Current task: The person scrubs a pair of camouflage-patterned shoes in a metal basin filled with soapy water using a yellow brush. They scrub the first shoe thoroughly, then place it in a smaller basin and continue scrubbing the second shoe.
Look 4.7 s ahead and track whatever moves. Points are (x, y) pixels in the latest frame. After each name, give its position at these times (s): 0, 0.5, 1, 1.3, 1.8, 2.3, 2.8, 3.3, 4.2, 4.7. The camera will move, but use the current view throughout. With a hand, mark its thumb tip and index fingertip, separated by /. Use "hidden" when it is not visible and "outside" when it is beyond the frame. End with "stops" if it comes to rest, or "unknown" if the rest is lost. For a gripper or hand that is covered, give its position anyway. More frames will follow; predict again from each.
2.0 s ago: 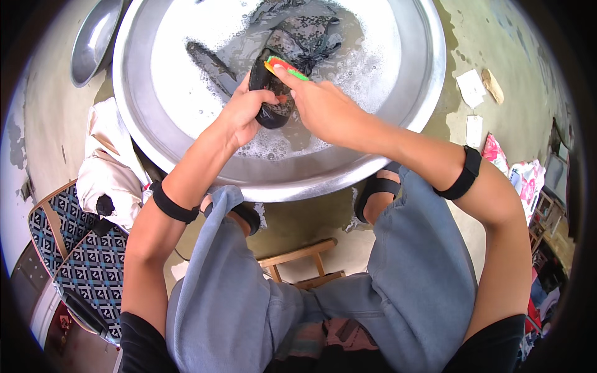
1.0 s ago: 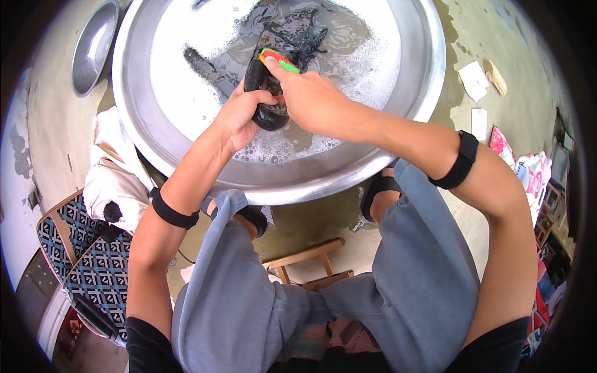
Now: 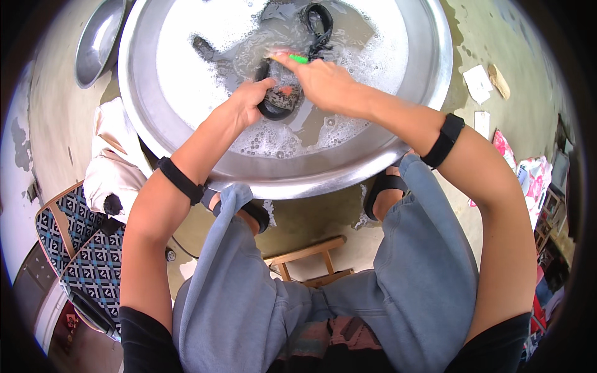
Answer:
camouflage-patterned shoe: (283, 75) (282, 62) (279, 59) (284, 65) (292, 76) (293, 82) (293, 74) (293, 78) (281, 73) (276, 67)
yellow scrub brush: (300, 61) (291, 73) (327, 45) (308, 62) (317, 57) (308, 60) (341, 38) (357, 92) (339, 67) (311, 80)
left hand: (276, 81)/(279, 82) (282, 86)/(281, 74) (276, 81)/(271, 66) (294, 94)/(292, 92) (281, 75)/(275, 67) (280, 79)/(285, 76) (280, 75)/(280, 78) (297, 87)/(290, 82) (287, 71)/(284, 82) (280, 68)/(270, 82)
right hand: (310, 85)/(279, 57) (298, 98)/(275, 62) (337, 64)/(309, 35) (320, 83)/(293, 61) (329, 74)/(300, 48) (323, 84)/(286, 52) (345, 52)/(326, 28) (348, 83)/(346, 62) (362, 84)/(324, 68) (337, 99)/(292, 81)

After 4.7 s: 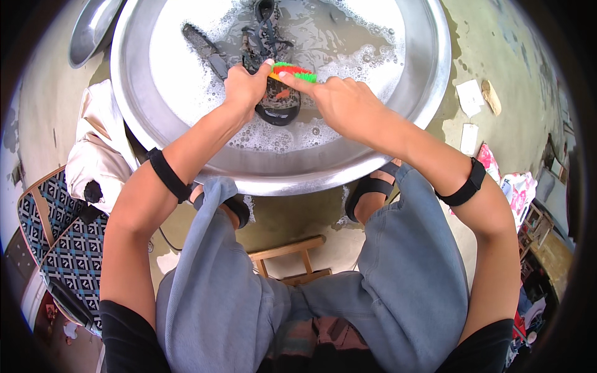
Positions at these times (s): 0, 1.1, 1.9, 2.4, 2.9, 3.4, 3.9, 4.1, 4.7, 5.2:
camouflage-patterned shoe: (271, 62) (263, 57) (305, 60) (302, 64) (293, 60) (286, 53) (300, 62) (302, 67) (295, 54) (274, 63)
yellow scrub brush: (306, 78) (336, 99) (361, 31) (366, 33) (368, 31) (378, 29) (378, 41) (373, 46) (370, 35) (333, 48)
left hand: (274, 63)/(263, 76) (265, 57)/(258, 69) (284, 51)/(283, 57) (285, 83)/(281, 77) (285, 78)/(282, 70) (272, 55)/(268, 51) (299, 80)/(289, 67) (291, 86)/(277, 76) (280, 51)/(268, 58) (287, 71)/(273, 68)
right hand: (330, 100)/(286, 77) (355, 97)/(311, 77) (362, 71)/outside (349, 75)/outside (349, 74)/outside (351, 66)/outside (351, 65)/outside (351, 66)/outside (336, 58)/outside (310, 99)/(319, 24)

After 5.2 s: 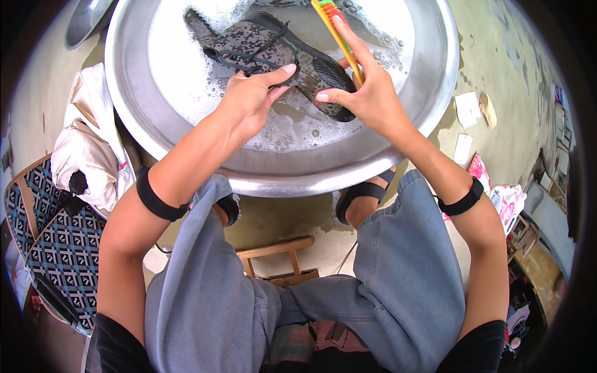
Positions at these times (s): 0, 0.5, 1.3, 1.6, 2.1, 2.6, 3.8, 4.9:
camouflage-patterned shoe: (280, 58) (277, 56) (270, 52) (265, 51) (265, 52) (266, 43) (278, 51) (268, 50)
yellow scrub brush: (345, 48) (334, 62) (310, 82) (298, 88) (315, 70) (303, 61) (297, 66) (310, 67)
left hand: (292, 67)/(276, 63) (293, 72)/(273, 64) (284, 75)/(272, 66) (275, 73)/(270, 66) (269, 57)/(254, 55) (281, 54)/(263, 52) (282, 66)/(279, 56) (277, 64)/(274, 49)
right hand: (315, 99)/(334, 22) (309, 101)/(321, 42) (310, 106)/(294, 67) (305, 107)/(287, 71) (318, 89)/(304, 47) (308, 96)/(293, 55) (306, 100)/(286, 60) (308, 69)/(285, 36)

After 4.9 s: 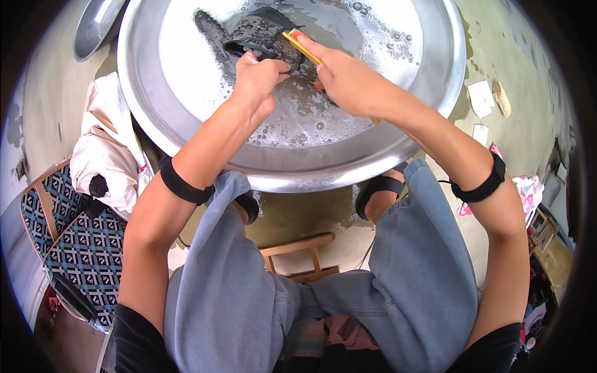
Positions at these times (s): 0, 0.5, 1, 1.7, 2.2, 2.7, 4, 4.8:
camouflage-patterned shoe: (277, 50) (277, 49) (275, 46) (275, 38) (272, 38) (267, 39) (268, 43) (263, 42)
yellow scrub brush: (319, 63) (325, 63) (314, 66) (307, 48) (302, 48) (290, 54) (305, 62) (297, 69)
left hand: (287, 63)/(283, 49) (284, 61)/(279, 46) (282, 62)/(279, 47) (278, 47)/(277, 41) (279, 51)/(277, 42) (274, 54)/(265, 45) (284, 57)/(274, 47) (278, 60)/(268, 49)
right hand: (318, 66)/(292, 35) (323, 65)/(298, 39) (317, 71)/(290, 47) (317, 68)/(299, 38) (312, 73)/(293, 43) (302, 75)/(281, 44) (304, 62)/(286, 32) (302, 73)/(284, 47)

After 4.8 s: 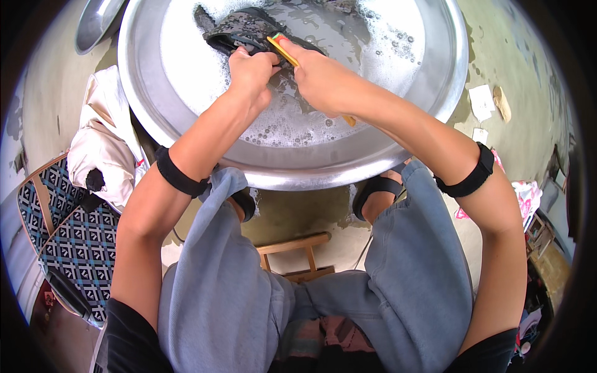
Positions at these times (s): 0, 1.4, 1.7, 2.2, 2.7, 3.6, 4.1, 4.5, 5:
camouflage-patterned shoe: (265, 39) (269, 45) (278, 50) (284, 49) (299, 56) (316, 41) (319, 45) (324, 47) (335, 58)
yellow scrub brush: (298, 67) (292, 71) (331, 56) (355, 78) (351, 51) (399, 45) (397, 38) (403, 50) (406, 55)
left hand: (279, 57)/(269, 46) (280, 62)/(271, 50) (276, 65)/(272, 56) (291, 62)/(274, 67) (296, 55)/(298, 56) (345, 59)/(318, 61) (303, 23)/(289, 22) (231, 14)/(225, 13) outside
right hand: (303, 71)/(286, 45) (295, 71)/(280, 34) (325, 51)/(313, 25) (321, 84)/(333, 43) (353, 78)/(345, 31) (388, 79)/outside (389, 70)/(401, 3) (397, 74)/(402, 11) (412, 81)/(402, 25)

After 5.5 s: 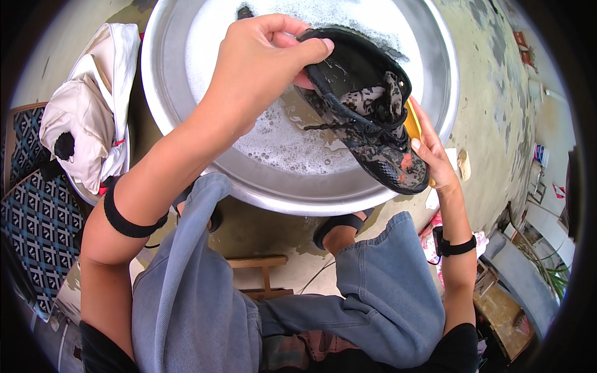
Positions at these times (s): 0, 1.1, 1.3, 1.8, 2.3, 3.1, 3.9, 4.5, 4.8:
camouflage-patterned shoe: (368, 117) (354, 120) (347, 121) (336, 119) (329, 116) (333, 110) (344, 96) (342, 105) (333, 112)
yellow scrub brush: (413, 126) (400, 121) (395, 117) (390, 116) (395, 109) (412, 105) (420, 104) (412, 102) (404, 102)
left hand: (332, 45)/(319, 44) (296, 60)/(289, 77) (285, 65)/(268, 83) (264, 74)/(255, 85) (247, 81)/(239, 93) (247, 81)/(248, 88) (261, 83)/(254, 84) (288, 91)/(292, 86) (319, 120)/(313, 118)
right hand: (413, 141)/(407, 96) (409, 136)/(395, 99) (406, 132)/(390, 98) (397, 120)/(376, 104) (404, 103)/(387, 89) (404, 128)/(411, 66) (413, 117)/(425, 68) (407, 127)/(412, 71) (402, 124)/(404, 73)

